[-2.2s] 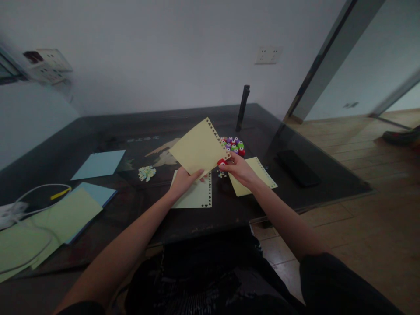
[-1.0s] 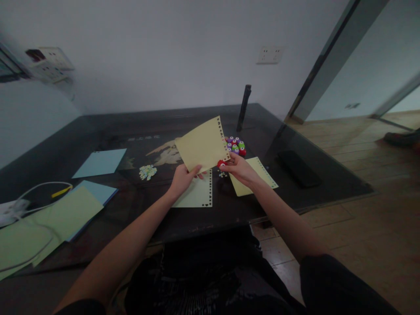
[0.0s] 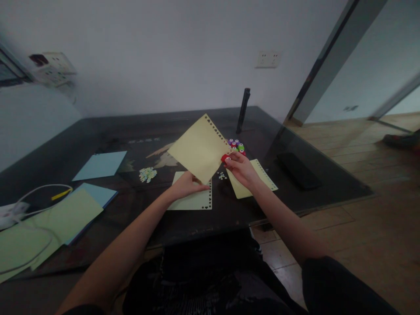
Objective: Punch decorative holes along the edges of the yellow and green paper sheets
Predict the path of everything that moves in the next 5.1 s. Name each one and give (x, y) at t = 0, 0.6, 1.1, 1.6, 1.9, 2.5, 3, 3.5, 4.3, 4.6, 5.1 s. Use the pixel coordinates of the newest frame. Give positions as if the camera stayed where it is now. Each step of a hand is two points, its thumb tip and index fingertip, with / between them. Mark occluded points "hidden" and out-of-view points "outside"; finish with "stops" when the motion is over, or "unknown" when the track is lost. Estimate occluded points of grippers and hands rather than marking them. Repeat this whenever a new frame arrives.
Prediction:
yellow paper sheet with punched edges: (200, 148) (204, 189) (203, 187) (205, 187) (203, 185) stops
red craft punch: (226, 159) (222, 171) (222, 171) (223, 171) (222, 170) (222, 170) (227, 162) (253, 136) (249, 149) stops
left hand: (210, 188)/(211, 178) (195, 175)/(197, 170) (193, 172)/(195, 169) (195, 172)/(196, 170) (194, 171)/(195, 168) (193, 170)/(194, 167) stops
right hand: (225, 161)/(228, 154) (220, 173)/(218, 166) (220, 173)/(220, 166) (220, 176)/(221, 165) (220, 173)/(221, 164) (220, 172)/(220, 164) (227, 159)/(226, 156) (248, 139)/(249, 132) (247, 153)/(246, 149) (248, 151)/(246, 146) (238, 145)/(237, 146)

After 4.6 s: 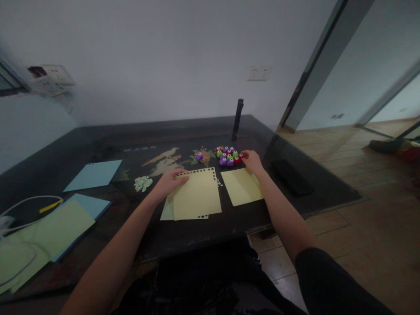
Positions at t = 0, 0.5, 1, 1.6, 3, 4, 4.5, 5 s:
yellow paper sheet with punched edges: (197, 193) (197, 192) (196, 187) (197, 187) (195, 188) (196, 189) (190, 187) (187, 187)
left hand: (189, 177)/(189, 176) (188, 176)/(188, 174) (186, 174)/(187, 171) (186, 174)/(187, 171) (186, 173)/(186, 169) (187, 173)/(188, 168) (200, 181)/(201, 182) (201, 183)/(201, 185)
right hand: (243, 159)/(242, 153) (233, 153)/(232, 154) (211, 172)/(215, 172) (212, 172)/(215, 174) (213, 175)/(214, 175) (212, 176)/(213, 176) (204, 177)/(206, 179) (203, 180)/(204, 181)

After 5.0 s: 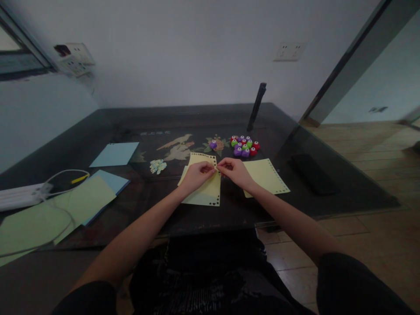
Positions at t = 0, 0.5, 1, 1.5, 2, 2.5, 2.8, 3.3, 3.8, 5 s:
yellow paper sheet with punched edges: (200, 173) (198, 174) (198, 176) (198, 177) (201, 175) (240, 133) (264, 133) (259, 134) (224, 136) (236, 154)
left hand: (215, 170)/(214, 173) (215, 170)/(214, 172) (215, 172)/(215, 175) (215, 173)/(215, 176) (216, 174)/(216, 175) (221, 177)/(221, 180) (228, 170)/(228, 173) (223, 150)/(232, 162) (209, 147)/(204, 145) (219, 158)/(219, 157)
right hand: (217, 168)/(218, 169) (217, 169)/(217, 171) (218, 171)/(217, 172) (219, 172)/(218, 173) (220, 169)/(220, 170) (253, 138)/(253, 139) (272, 130)/(269, 131) (269, 131)/(266, 133) (242, 144)/(244, 147) (248, 148)/(249, 147)

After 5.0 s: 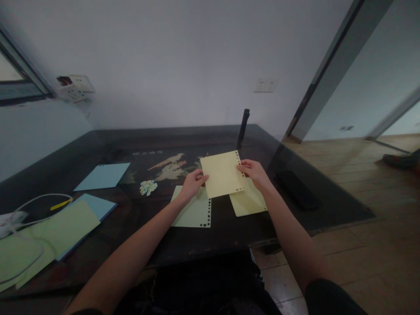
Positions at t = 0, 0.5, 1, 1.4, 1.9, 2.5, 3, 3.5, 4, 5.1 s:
yellow paper sheet with punched edges: (222, 174) (251, 177) (251, 193) (250, 195) stops
green paper sheet with punched edge: (192, 207) (192, 207) (192, 207) (192, 207) (192, 207) (192, 207) (192, 207) (190, 207) (188, 199) (202, 180)
left hand: (210, 177)/(209, 176) (222, 181)/(223, 180) (233, 199)/(233, 191) (233, 201)/(234, 193) (234, 202)/(235, 194) (223, 194)/(226, 187) (185, 192)/(185, 184) (185, 197)/(185, 187) (184, 182)/(183, 181) (180, 168)/(179, 168)
right hand: (236, 167)/(236, 166) (261, 171)/(262, 169) (258, 185)/(259, 183) (260, 183)/(262, 184) (262, 185)/(264, 183) (262, 179)/(263, 178) (204, 192)/(206, 184) (205, 196)/(206, 186) (204, 187)/(204, 183) (213, 185)/(216, 185)

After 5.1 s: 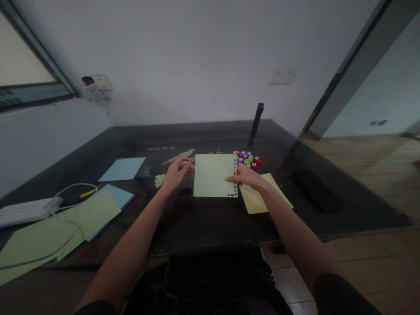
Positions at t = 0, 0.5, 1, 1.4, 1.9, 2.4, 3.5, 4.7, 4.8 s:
green paper sheet with punched edge: (216, 175) (242, 153) (238, 152) (236, 152) (236, 149) (236, 149) (232, 151) (230, 155) (230, 155)
left hand: (192, 163)/(191, 163) (218, 163)/(214, 158) (220, 168)/(220, 166) (222, 172)/(223, 170) (226, 176)/(225, 173) (227, 178)/(226, 173) (230, 180)/(227, 176) (229, 179)/(226, 179) (229, 179)/(226, 180)
right hand: (225, 181)/(228, 181) (245, 166)/(246, 163) (238, 167)/(240, 164) (235, 169)/(238, 165) (236, 166)/(238, 162) (236, 166)/(237, 163) (233, 168)/(234, 165) (229, 174)/(229, 172) (230, 175)/(229, 172)

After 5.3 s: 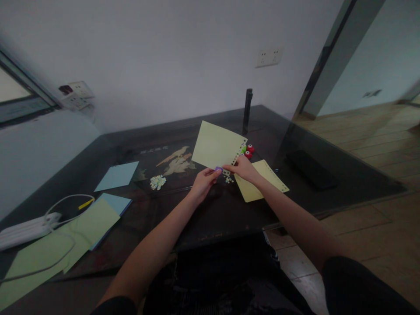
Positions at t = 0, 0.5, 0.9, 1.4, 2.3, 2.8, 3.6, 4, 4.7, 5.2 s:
green paper sheet with punched edge: (218, 146) (218, 146) (218, 146) (217, 146) (218, 146) (218, 144) (217, 145) (218, 145) (218, 145) (228, 137)
right hand: (223, 167)/(221, 164) (223, 166)/(221, 163) (223, 167)/(222, 163) (223, 167)/(221, 164) (223, 167)/(220, 162) (222, 167)/(220, 162) (222, 166)/(220, 161) (223, 167)/(220, 161) (224, 165)/(223, 162) (228, 158)/(229, 160)

